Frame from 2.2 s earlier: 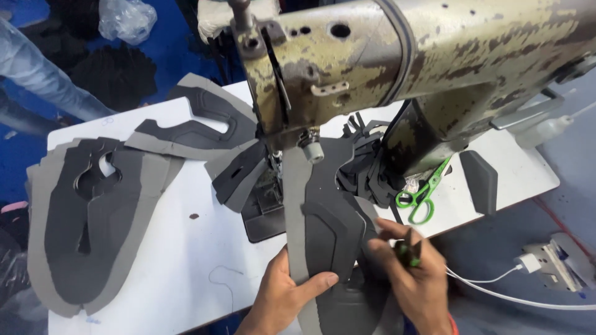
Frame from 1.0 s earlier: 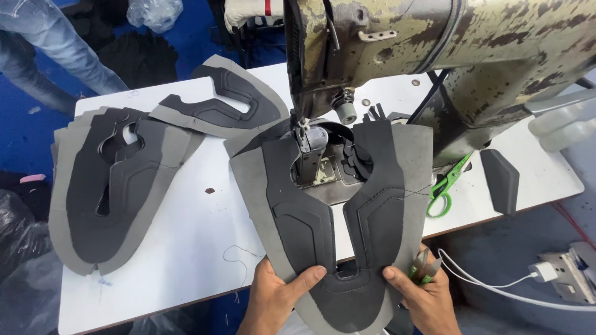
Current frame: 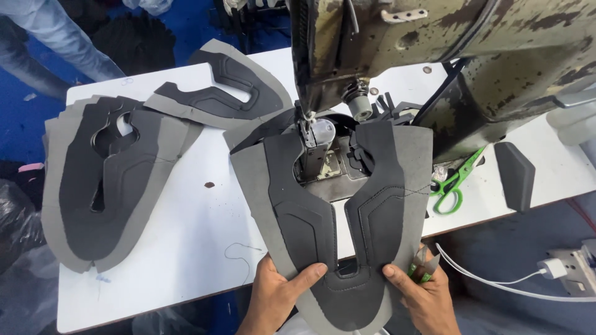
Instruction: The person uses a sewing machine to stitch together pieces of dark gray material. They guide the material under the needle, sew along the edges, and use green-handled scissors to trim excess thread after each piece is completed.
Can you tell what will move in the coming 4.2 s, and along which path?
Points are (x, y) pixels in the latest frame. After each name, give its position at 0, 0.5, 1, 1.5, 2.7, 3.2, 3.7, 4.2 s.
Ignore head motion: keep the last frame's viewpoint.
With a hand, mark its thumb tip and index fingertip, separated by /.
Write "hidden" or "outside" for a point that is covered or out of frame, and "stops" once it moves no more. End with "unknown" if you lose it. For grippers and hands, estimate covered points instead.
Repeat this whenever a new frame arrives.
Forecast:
green-handled thread snips: (424, 266) (423, 267) (424, 267) (427, 274) (411, 237) (392, 240) (354, 207) (332, 192)
gray and black shoe upper: (337, 233) (339, 233) (340, 234) (344, 235) (351, 232) (345, 212) (314, 194) (291, 169)
left hand: (321, 268)/(310, 249) (322, 270)/(312, 250) (324, 269)/(317, 249) (327, 270)/(317, 247) (349, 279)/(344, 254) (344, 218)/(338, 211) (314, 175)/(316, 174) (294, 144)/(305, 133)
right hand: (389, 268)/(395, 247) (388, 268)/(396, 246) (388, 270)/(394, 252) (390, 274)/(400, 252) (367, 240)/(371, 218) (357, 235)/(363, 221) (325, 213)/(341, 220) (301, 190)/(306, 190)

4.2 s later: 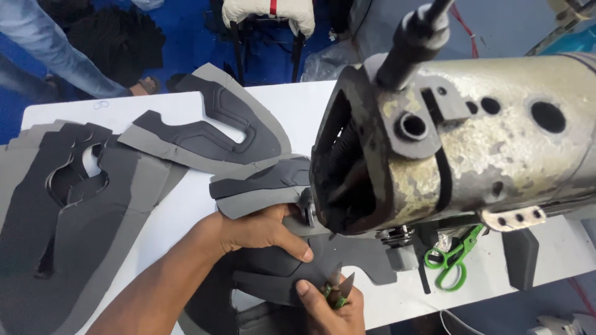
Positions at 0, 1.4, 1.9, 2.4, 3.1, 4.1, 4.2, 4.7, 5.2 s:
green-handled thread snips: (339, 289) (359, 256) (358, 245) (435, 259) (434, 296) (426, 289) (424, 287) (424, 256) (401, 295)
gray and black shoe upper: (293, 265) (291, 266) (292, 253) (325, 247) (329, 250) (326, 239) (323, 237) (318, 223) (318, 219)
left hand: (304, 254)/(315, 227) (305, 246)/(311, 218) (304, 231)/(308, 199) (304, 235)/(288, 214) (317, 261)/(305, 235) (316, 255)/(284, 218) (314, 250)/(281, 214) (312, 236)/(288, 199) (305, 236)/(281, 197)
right hand: (302, 284)/(307, 281) (321, 253)/(337, 230) (328, 234)/(337, 228) (421, 262)/(424, 272) (384, 299)/(400, 258) (379, 289)/(389, 268) (380, 284)/(392, 260) (380, 257)/(384, 233) (381, 295)/(373, 292)

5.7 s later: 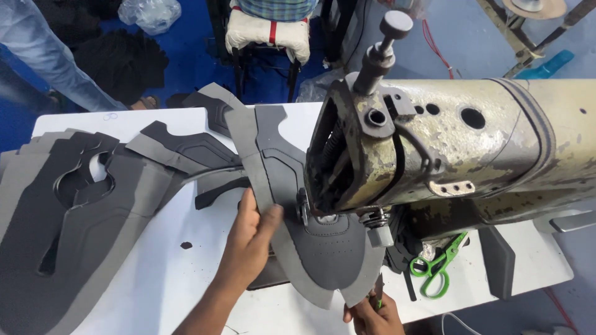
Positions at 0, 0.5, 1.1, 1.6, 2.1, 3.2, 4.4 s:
green-handled thread snips: (378, 294) (355, 316) (290, 284) (214, 245) (269, 304) (351, 251) (372, 248)
gray and black shoe upper: (312, 216) (313, 216) (273, 216) (273, 216) (273, 216) (281, 236) (310, 238)
gray and black shoe upper: (216, 184) (225, 184) (144, 219) (135, 219) (145, 177) (242, 160) (242, 160)
left hand: (284, 217)/(273, 183) (269, 185)/(252, 162) (208, 244)/(189, 222) (202, 253)/(186, 230) (145, 191)/(106, 154) (283, 237)/(281, 204) (301, 276)/(293, 244)
right hand: (358, 293)/(350, 297) (376, 290)/(348, 301) (252, 274)/(254, 276) (220, 249)/(233, 271) (248, 312)/(255, 310) (321, 246)/(331, 224) (350, 248)/(352, 222)

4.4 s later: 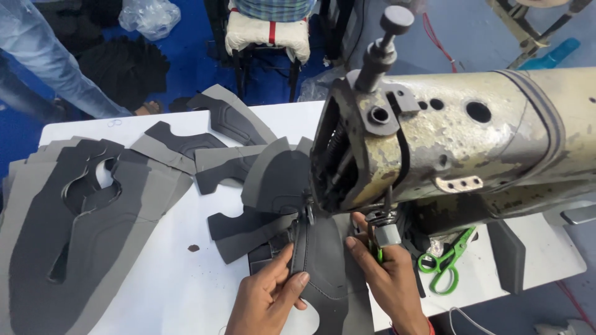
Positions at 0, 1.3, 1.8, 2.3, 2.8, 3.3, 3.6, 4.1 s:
green-handled thread snips: (375, 246) (387, 247) (378, 243) (370, 240) (367, 228) (364, 234) (362, 238) (355, 290)
gray and black shoe upper: (312, 237) (314, 229) (306, 215) (309, 223) (305, 219) (304, 216) (311, 224) (286, 214)
left hand: (303, 275)/(295, 243) (309, 266)/(300, 230) (304, 238)/(294, 211) (306, 218)/(314, 191) (302, 243)/(284, 204) (293, 223)/(283, 180) (292, 199)/(325, 182) (287, 190)/(283, 166)
right hand: (353, 246)/(354, 220) (354, 243)/(359, 225) (353, 217)/(355, 215) (346, 240)/(343, 226) (341, 219)/(343, 219) (346, 217)/(348, 227) (343, 237)/(342, 227) (340, 287)/(337, 282)

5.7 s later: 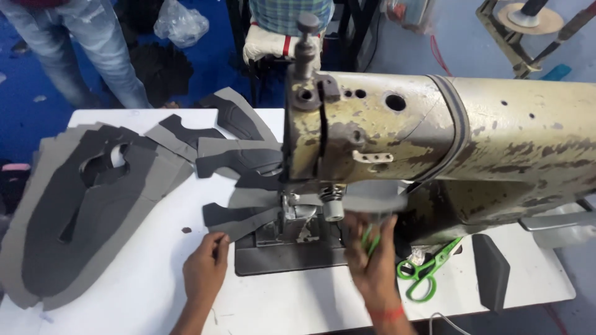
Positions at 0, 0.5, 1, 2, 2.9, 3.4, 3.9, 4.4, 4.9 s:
green-handled thread snips: (371, 237) hidden hidden hidden (328, 302) (346, 295) (277, 321) (384, 324) outside
gray and black shoe upper: (307, 197) (274, 187) (271, 191) (242, 210) stops
gray and black shoe upper: (79, 209) (79, 209) (79, 209) (79, 209) (79, 209) (88, 213) (62, 254) outside (325, 301)
narrow black trim strip: hidden hidden hidden hidden (304, 292) (316, 289) (243, 328) (342, 310) (406, 293)
left hand: (227, 241)/(222, 240) (222, 241)/(219, 241) (219, 243)/(217, 243) (219, 245)/(217, 245) (282, 306)/(290, 315) (55, 227)/(16, 224) (20, 279)/(16, 254) outside (303, 326)/(299, 305)
right hand: (388, 217)/(359, 218) (356, 176)/(347, 184) (347, 208)/(355, 206) (360, 209)/(362, 202) (305, 309)/(306, 299) (319, 307)/(327, 301) (271, 331)/(271, 327) (362, 327)/(360, 319) (408, 322)/(411, 308)

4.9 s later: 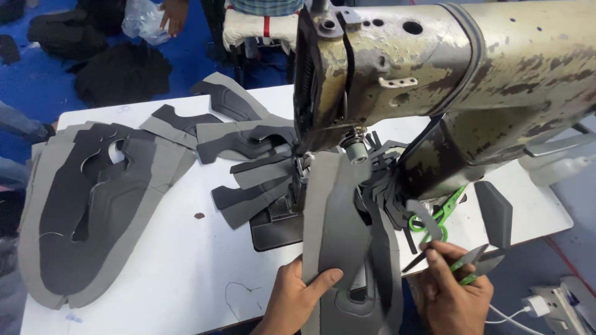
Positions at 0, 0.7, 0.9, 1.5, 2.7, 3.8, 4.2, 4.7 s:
green-handled thread snips: (473, 267) (382, 275) (383, 275) (419, 273) (416, 284) stops
gray and black shoe upper: (352, 256) (342, 257) (342, 257) (339, 271) (337, 266) stops
narrow black trim strip: (430, 231) (351, 249) (351, 249) (337, 256) (320, 253) stops
left hand: (341, 274)/(330, 260) (330, 285)/(327, 276) (332, 285)/(321, 278) (326, 305)/(321, 279) (315, 301)/(307, 276) (314, 305)/(305, 277) (315, 304)/(306, 280) (313, 307)/(311, 286)
right hand: (436, 256)/(437, 244) (352, 275)/(355, 268) (350, 276)/(355, 268) (395, 265)/(401, 257) (387, 285)/(389, 274) (386, 284)/(391, 271) stops

